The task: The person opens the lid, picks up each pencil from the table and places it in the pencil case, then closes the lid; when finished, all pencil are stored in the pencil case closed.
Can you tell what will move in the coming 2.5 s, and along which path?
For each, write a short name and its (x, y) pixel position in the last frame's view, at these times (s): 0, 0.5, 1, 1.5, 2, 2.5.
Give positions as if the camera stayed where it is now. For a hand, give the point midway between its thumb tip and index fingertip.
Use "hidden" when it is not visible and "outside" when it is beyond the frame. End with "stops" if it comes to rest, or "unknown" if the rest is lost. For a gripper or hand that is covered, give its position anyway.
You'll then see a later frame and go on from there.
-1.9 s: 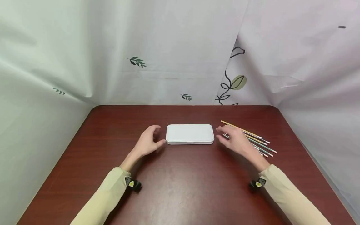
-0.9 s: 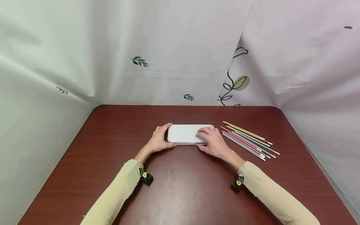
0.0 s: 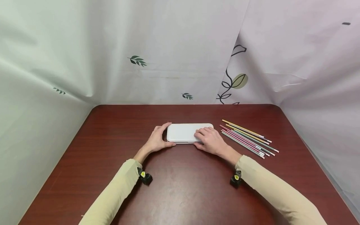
right hand: (192, 140) (193, 140) (193, 138) (205, 128) (210, 119) (212, 114)

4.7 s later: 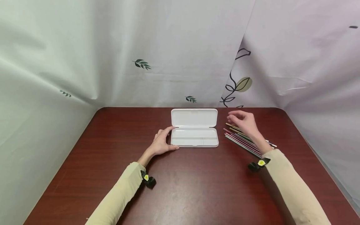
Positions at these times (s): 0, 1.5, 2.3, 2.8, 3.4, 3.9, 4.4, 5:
green striped pencil: (245, 149) (245, 149) (246, 149) (246, 149) (245, 148) (231, 139) (216, 135) (200, 134)
right hand: (228, 116) (255, 158) (256, 158) (256, 158) (255, 156) (242, 145) (226, 139) (211, 136)

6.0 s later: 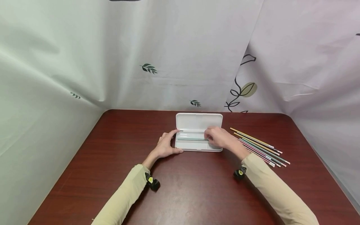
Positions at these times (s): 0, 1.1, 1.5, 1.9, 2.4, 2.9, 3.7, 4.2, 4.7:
pink striped pencil: (252, 153) (252, 153) (252, 153) (250, 152) (250, 152) (250, 153) (249, 150) (236, 143) (218, 139)
right hand: (207, 140) (254, 154) (262, 161) (264, 163) (262, 163) (262, 163) (262, 160) (249, 152) (231, 144)

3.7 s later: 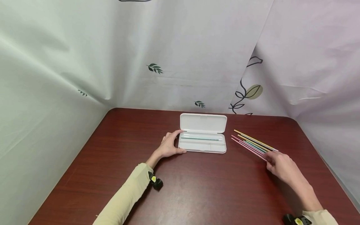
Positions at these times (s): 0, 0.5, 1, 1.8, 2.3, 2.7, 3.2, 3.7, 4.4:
pink striped pencil: (254, 153) (240, 145) (222, 140) (204, 139) (202, 140) stops
right hand: (266, 163) (253, 154) (236, 146) (217, 142) (214, 142) (222, 143) (255, 157) (270, 166) (270, 167)

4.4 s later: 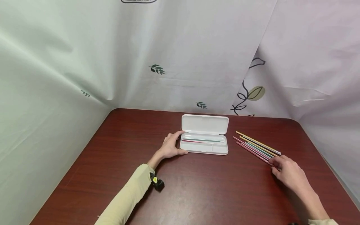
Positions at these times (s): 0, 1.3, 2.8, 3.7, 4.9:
pink striped pencil: (259, 156) (259, 155) (216, 140) (205, 141) (204, 141)
right hand: (272, 169) (272, 166) (230, 145) (217, 143) (259, 153)

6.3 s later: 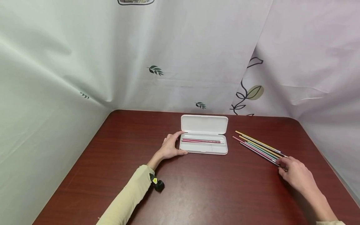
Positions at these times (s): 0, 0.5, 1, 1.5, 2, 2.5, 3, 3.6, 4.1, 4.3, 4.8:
dark blue striped pencil: (263, 156) (263, 157) (262, 156) (251, 150) (236, 144) (223, 141) (214, 140) (207, 140) (204, 140) stops
right hand: (279, 169) (279, 169) (278, 169) (267, 160) (252, 151) (238, 147) (228, 144) (222, 143) (218, 143) (217, 144) (229, 143)

